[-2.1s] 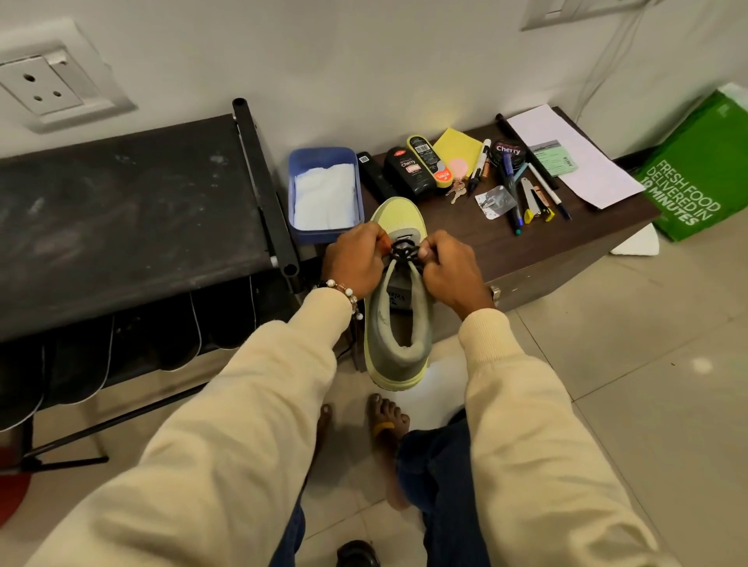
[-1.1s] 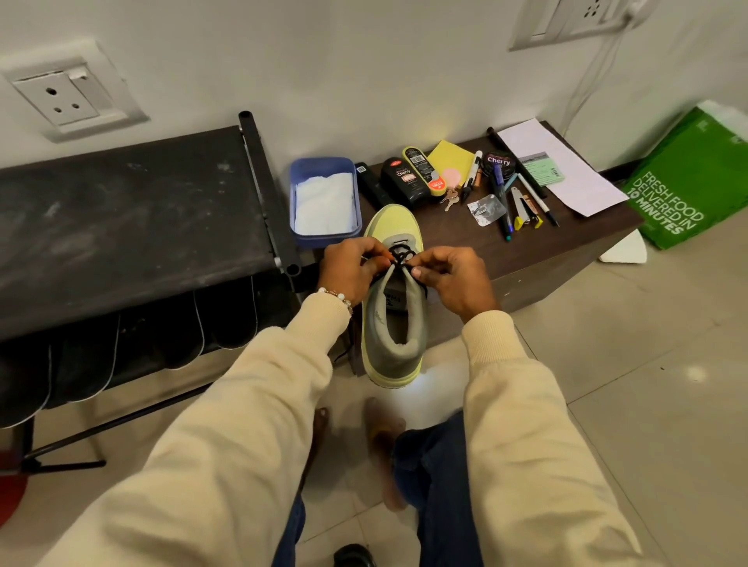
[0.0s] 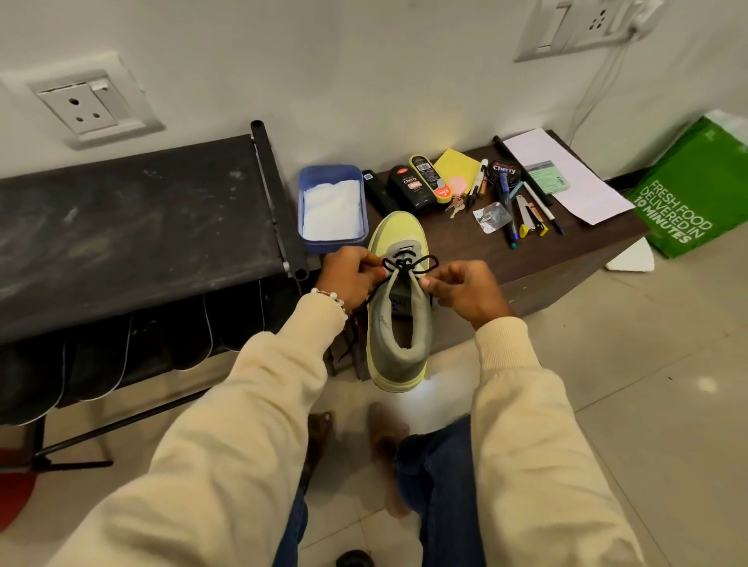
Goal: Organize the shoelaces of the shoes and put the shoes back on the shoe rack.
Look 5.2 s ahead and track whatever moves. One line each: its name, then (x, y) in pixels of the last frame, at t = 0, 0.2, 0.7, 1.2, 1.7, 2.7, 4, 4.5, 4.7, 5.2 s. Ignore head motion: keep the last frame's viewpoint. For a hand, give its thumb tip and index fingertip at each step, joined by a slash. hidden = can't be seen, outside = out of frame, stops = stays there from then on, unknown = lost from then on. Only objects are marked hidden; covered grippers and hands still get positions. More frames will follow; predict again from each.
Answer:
yellow and grey sneaker: (399, 300) (398, 301) (400, 301) (398, 301) (402, 306) (419, 351) (412, 338) (408, 334) (404, 323) (402, 314)
left hand: (381, 271)/(383, 265) (382, 274)/(381, 274) (383, 265)/(382, 259) (367, 269)/(367, 267) (392, 235)/(393, 245) outside outside outside (350, 49)/(364, 51) (422, 141)/(428, 131)
right hand: (419, 283)/(423, 280) (427, 285)/(425, 288) (430, 278)/(427, 278) (428, 277)/(427, 287) (444, 237)/(448, 243) outside (521, 9)/outside (418, 44)/(396, 44) (443, 31)/(433, 53) (485, 81)/(471, 68)

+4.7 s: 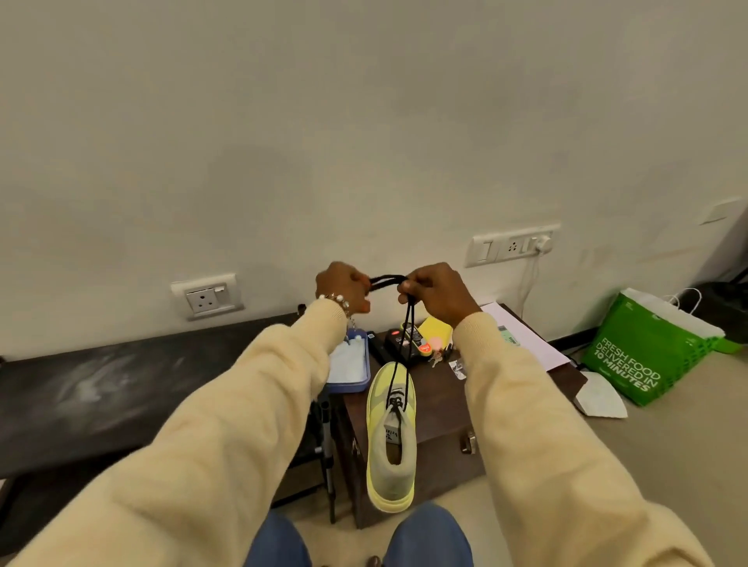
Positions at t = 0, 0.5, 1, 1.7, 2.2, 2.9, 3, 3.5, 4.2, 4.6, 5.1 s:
left hand: (364, 288)/(370, 288) (400, 326)/(403, 322) (385, 333)/(391, 326) (383, 382)/(386, 383) (401, 385)/(407, 386) (388, 411)/(388, 412) (384, 417)/(388, 418) (389, 427)/(391, 421) (385, 427)/(363, 416) (396, 445)/(369, 438) (389, 433)/(379, 436)
right hand: (405, 285)/(402, 292) (430, 299)/(423, 293) (379, 360)/(375, 363) (394, 363)/(391, 357) (410, 368)/(411, 362) (412, 409)/(406, 401) (409, 415)/(404, 406) (407, 429)/(402, 424) (400, 426)/(422, 426) (395, 443)/(404, 431) (402, 426)/(414, 413)

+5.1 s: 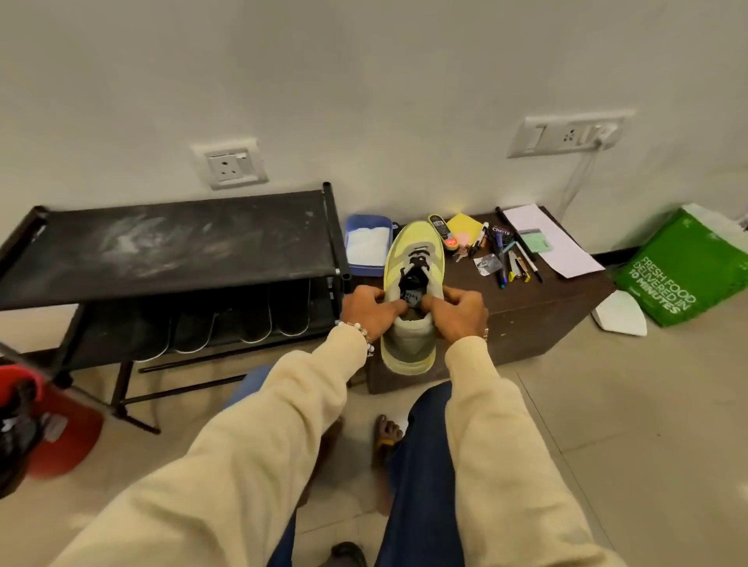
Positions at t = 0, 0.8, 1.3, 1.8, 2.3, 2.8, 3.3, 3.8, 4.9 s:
yellow and grey sneaker: (413, 295) outside outside outside outside outside outside hidden hidden
left hand: (406, 304)/(396, 307) outside outside outside outside (19, 509)/(32, 495) (268, 367)/(276, 367) (441, 405)/(447, 399) (441, 511)/(448, 506)
right hand: (420, 298)/(433, 290) outside/(13, 435) outside/(9, 541) outside outside (74, 482)/(60, 491) (314, 394)/(302, 396) (501, 443)/(495, 438) (467, 537)/(478, 537)

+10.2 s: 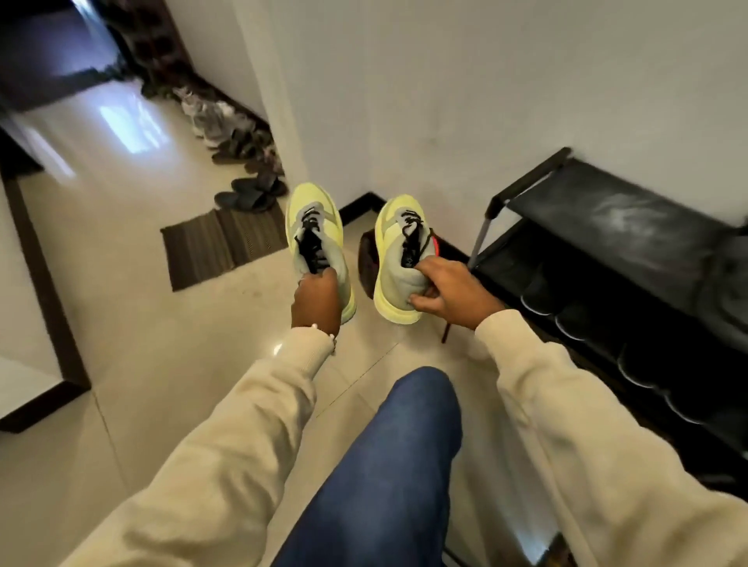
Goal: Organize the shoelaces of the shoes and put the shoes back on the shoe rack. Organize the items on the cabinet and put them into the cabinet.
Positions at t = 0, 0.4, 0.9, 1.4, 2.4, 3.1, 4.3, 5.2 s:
yellow and grey sneaker: (317, 243) (480, 161) (635, 189) (618, 192) (609, 204) (575, 199) stops
yellow and grey sneaker: (402, 258) (561, 224) (727, 235) (692, 228) (668, 243) (652, 231) stops
left hand: (325, 298)/(324, 287) (480, 212)/(484, 197) (626, 217)/(639, 198) (607, 219)/(617, 207) (601, 227)/(646, 191) outside unknown
right hand: (408, 297)/(412, 282) (588, 280)/(605, 258) (746, 284)/outside (687, 264)/(700, 246) (682, 267)/(695, 227) outside unknown

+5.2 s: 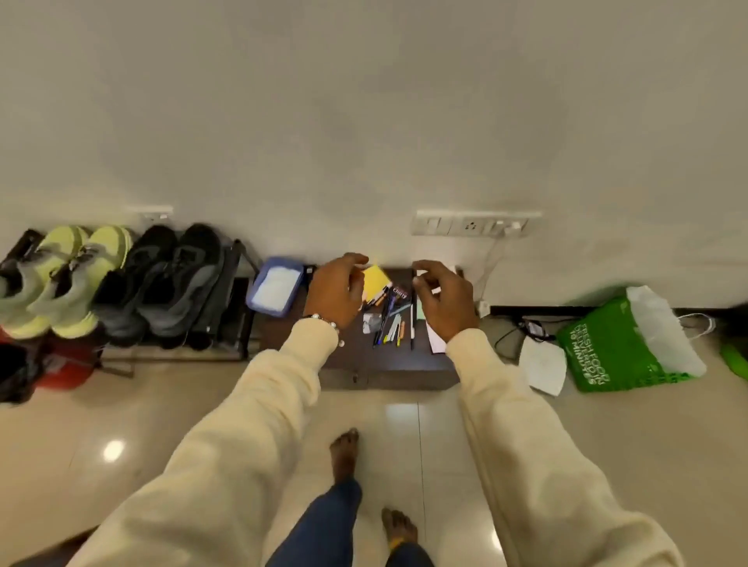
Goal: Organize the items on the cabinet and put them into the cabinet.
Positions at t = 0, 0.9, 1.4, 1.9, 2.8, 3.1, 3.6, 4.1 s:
brown cabinet door with metal handle: (339, 379) (318, 393) (305, 437) (272, 456) (266, 448) stops
plain brown cabinet door: (421, 380) (421, 380) (421, 380) (421, 380) (421, 380) (412, 378) (416, 415) (463, 432)
left hand: (355, 278)/(363, 262) (347, 383)/(350, 391) (309, 441)/(313, 449) (254, 473)/(258, 476) (352, 402)/(347, 383) (377, 378)/(370, 357) (390, 427)/(384, 442) (450, 477)/(458, 471)
right hand: (418, 281)/(414, 268) (362, 392)/(355, 393) (345, 459)/(339, 435) (288, 490)/(271, 469) (396, 401)/(389, 384) (407, 405)/(400, 385) (429, 413)/(446, 414) (455, 452)/(461, 442)

